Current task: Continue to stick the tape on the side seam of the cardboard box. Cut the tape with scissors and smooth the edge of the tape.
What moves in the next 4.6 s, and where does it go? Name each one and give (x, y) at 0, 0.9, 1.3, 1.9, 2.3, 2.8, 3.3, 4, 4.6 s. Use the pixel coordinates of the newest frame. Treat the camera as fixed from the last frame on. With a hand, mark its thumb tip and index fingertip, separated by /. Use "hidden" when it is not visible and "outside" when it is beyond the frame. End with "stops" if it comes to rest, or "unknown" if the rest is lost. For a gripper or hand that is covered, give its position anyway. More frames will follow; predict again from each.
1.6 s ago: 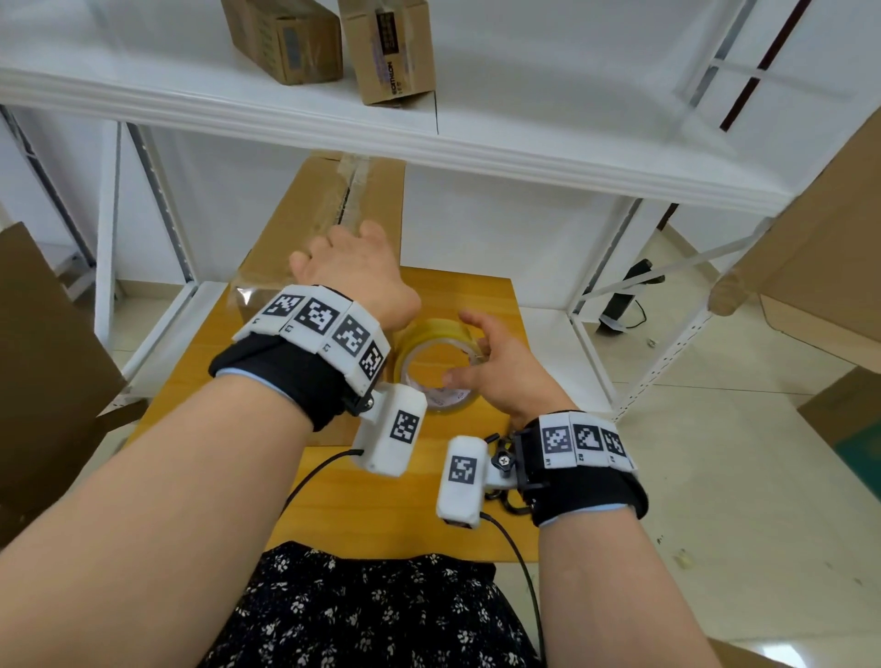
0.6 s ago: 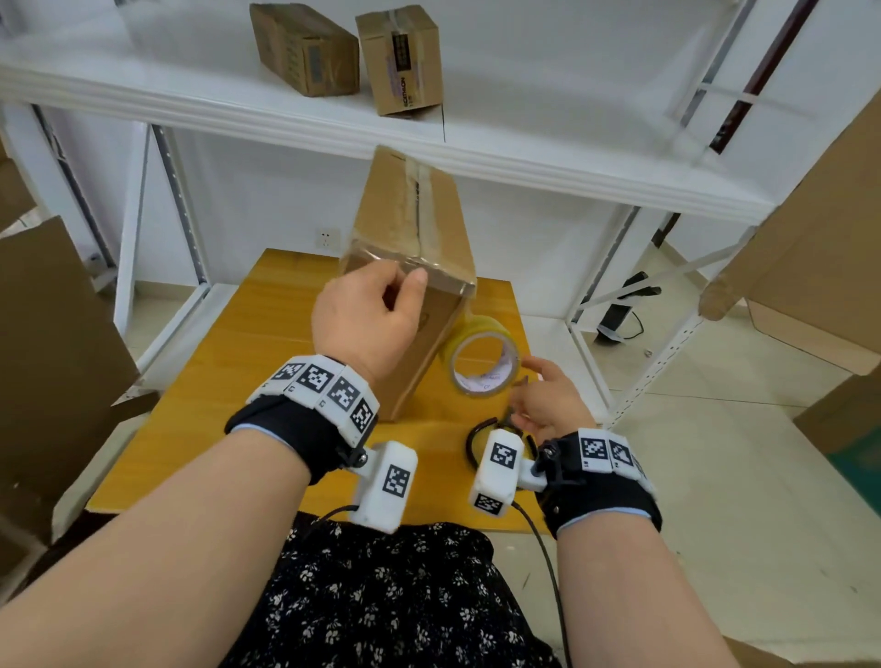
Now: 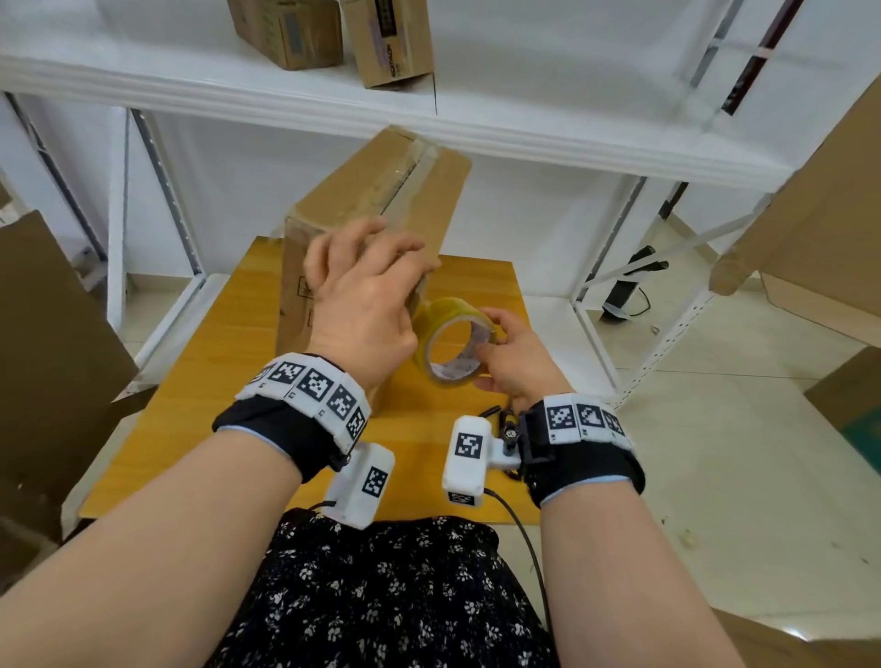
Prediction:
roll of yellowish clear tape: (454, 342) (447, 359) stops
black-handled scissors: (501, 430) (505, 416) (508, 410) (559, 343) (535, 430) (484, 405) (466, 412) (460, 408) (460, 395)
left hand: (394, 305)/(432, 265) (394, 305)/(445, 270) (394, 303)/(449, 269) (424, 343)/(441, 242) (436, 347)/(422, 229) (441, 350)/(434, 231) (441, 338)/(436, 232) (440, 333)/(435, 233) (433, 334)/(434, 233)
right hand: (474, 336)/(471, 309) (503, 418)/(510, 423) (503, 420)/(506, 428) (507, 362)/(573, 314) (476, 471)/(552, 376) (446, 425)/(526, 363) (453, 388)/(494, 389) (458, 392)/(491, 400) (447, 390)/(489, 378)

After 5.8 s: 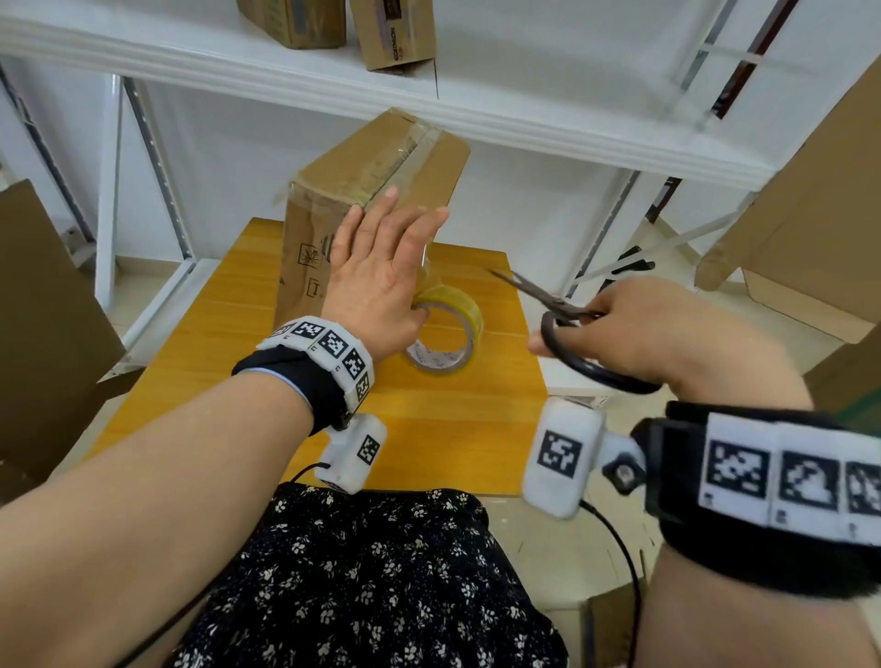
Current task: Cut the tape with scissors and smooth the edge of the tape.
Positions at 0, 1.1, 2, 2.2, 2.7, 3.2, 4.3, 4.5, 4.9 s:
roll of yellowish clear tape: (445, 331) (442, 334) (454, 342) (452, 363) (457, 347) (483, 340) (467, 344) stops
black-handled scissors: (571, 324) (475, 413) stops
left hand: (424, 311)/(437, 208) (429, 313)/(435, 209) (414, 303)/(424, 211) (407, 304)/(412, 213) (401, 293)/(414, 211) (458, 339)/(451, 314) (477, 340)/(453, 306) (480, 341)/(450, 300) (472, 346)/(449, 303)
right hand: (520, 333)/(585, 357) (430, 284)/(435, 260) (426, 319)/(427, 312) (426, 340)/(430, 336) (444, 310)/(444, 310) (471, 303)/(472, 299) (475, 324)/(473, 318) (479, 327)/(496, 294) (499, 313)/(493, 319)

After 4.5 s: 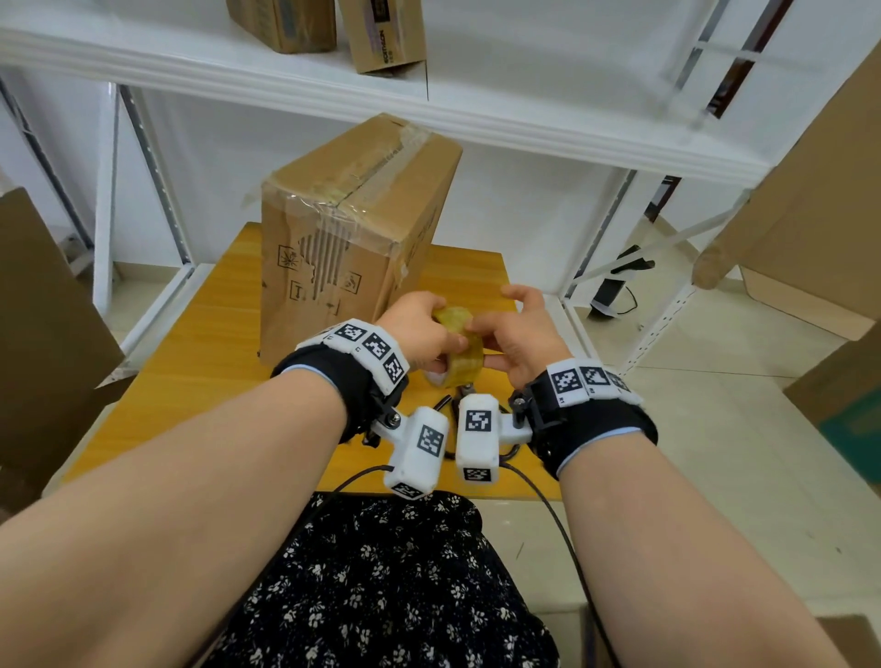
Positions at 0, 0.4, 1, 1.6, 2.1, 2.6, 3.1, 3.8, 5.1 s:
large brown cardboard box: (354, 241) (354, 241) (354, 241) (359, 251) (347, 256) (366, 262) stops
roll of yellowish clear tape: (457, 347) (457, 346) (480, 378) (465, 382) stops
left hand: (470, 342)/(441, 302) (462, 347)/(440, 304) (438, 373)/(447, 358) (402, 150)/(429, 160) (290, 172)/(320, 184) (293, 225)/(327, 199) (295, 231)/(323, 203) (301, 261)/(325, 207) (311, 274)/(324, 218)
right hand: (469, 328)/(486, 295) (489, 314)/(484, 320) (491, 369)/(489, 373) (425, 258)/(422, 253) (422, 212)/(402, 197) (394, 168)/(382, 182) (331, 196)/(315, 206) (333, 199)/(317, 209) (320, 221)/(324, 223)

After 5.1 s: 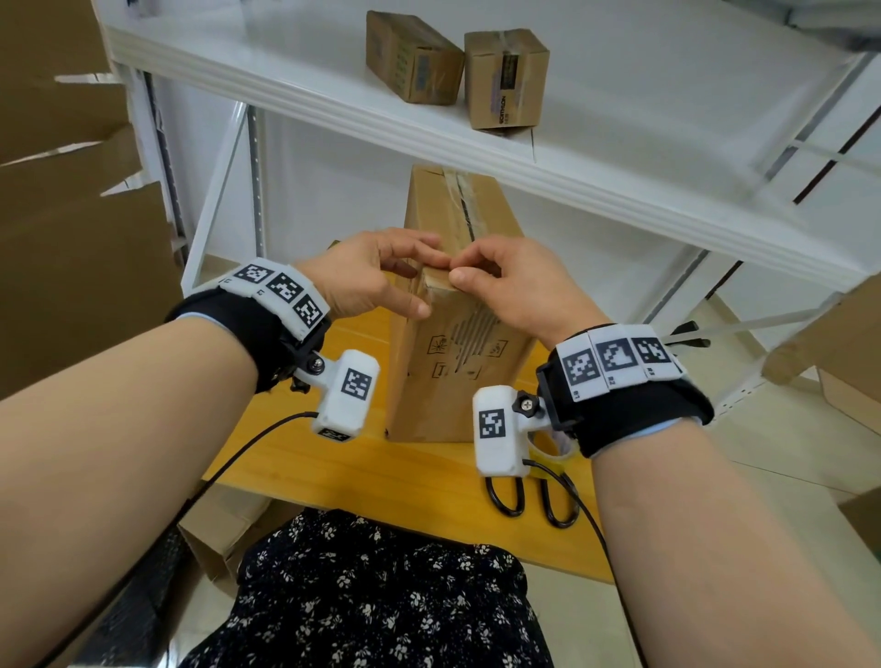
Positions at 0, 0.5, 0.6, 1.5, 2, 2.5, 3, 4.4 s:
large brown cardboard box: (456, 306) (458, 307) (457, 307) (455, 307) (458, 309) (459, 310) (468, 307) (474, 314)
left hand: (430, 314)/(450, 264) (438, 304)/(451, 267) (441, 304)/(451, 267) (450, 272)/(453, 266) (437, 308)/(447, 266) (458, 300)/(450, 263) (455, 294)/(469, 249) (536, 278)/(552, 279)
right hand: (448, 267)/(449, 269) (446, 268)/(447, 268) (438, 279)/(445, 269) (441, 288)/(444, 269) (454, 303)/(443, 266) (453, 305)/(445, 264) (533, 268)/(513, 261) (534, 316)/(546, 318)

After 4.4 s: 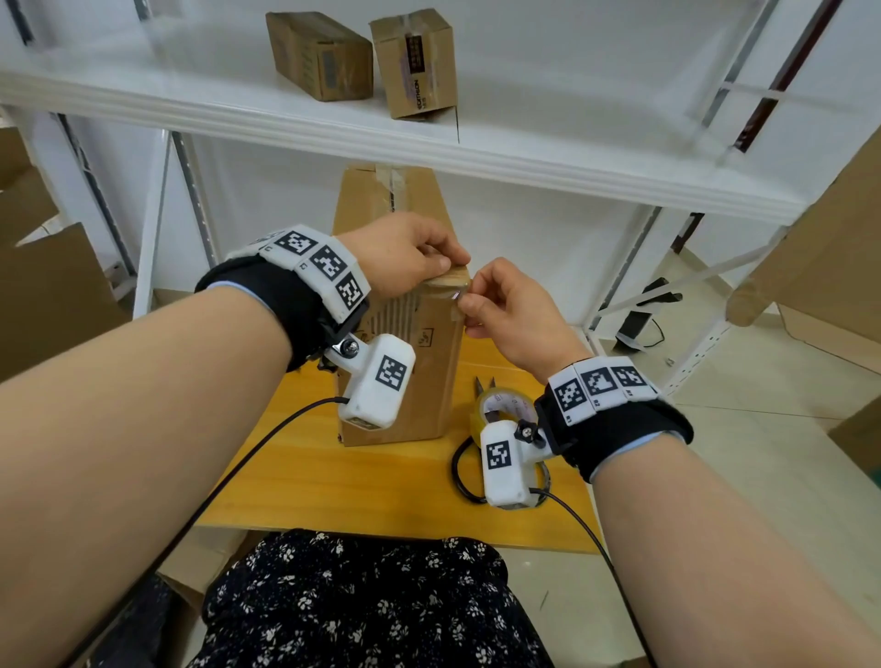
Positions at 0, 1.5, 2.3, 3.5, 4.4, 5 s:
left hand: (453, 259)/(471, 257) (471, 293)/(470, 264) (416, 306)/(436, 251) (408, 293)/(418, 255) (415, 276)/(389, 250) (336, 312)/(384, 251)
right hand: (463, 298)/(473, 298) (448, 310)/(469, 323) (454, 282)/(469, 265) (405, 298)/(414, 221) (429, 283)/(429, 242) (449, 292)/(429, 243)

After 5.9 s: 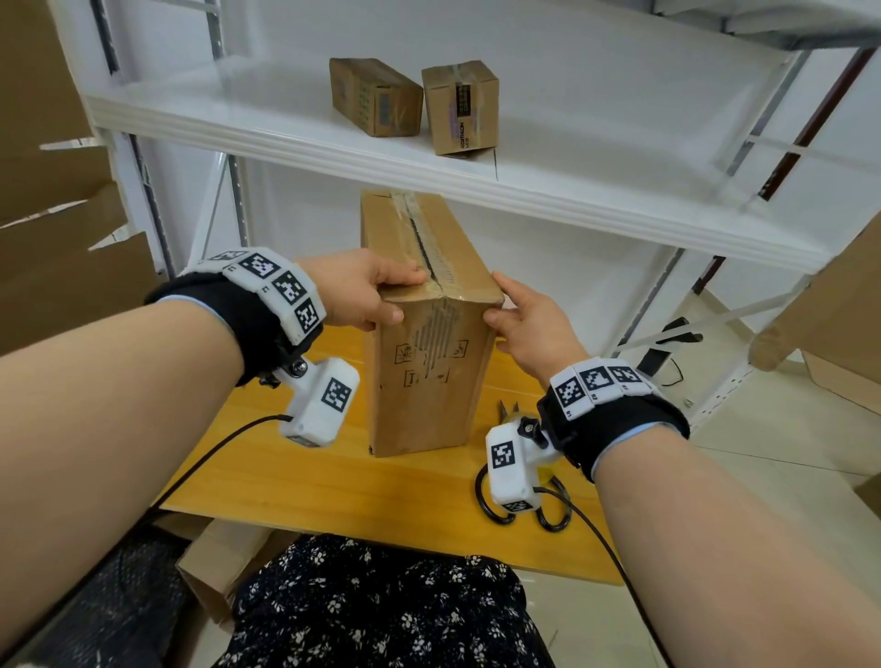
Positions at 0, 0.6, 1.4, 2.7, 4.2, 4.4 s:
large brown cardboard box: (428, 322) (369, 314) (363, 318) (371, 312) (403, 329) (403, 331)
left hand: (402, 314)/(428, 271) (398, 297)/(421, 249) (298, 269)/(316, 265) (324, 241)/(300, 252) (420, 285)/(422, 257) (421, 288)/(423, 262)
right hand: (486, 312)/(484, 282) (407, 297)/(439, 258) (503, 299)/(503, 287) (409, 262)/(406, 257) (435, 274)/(431, 259) (434, 271)/(442, 255)

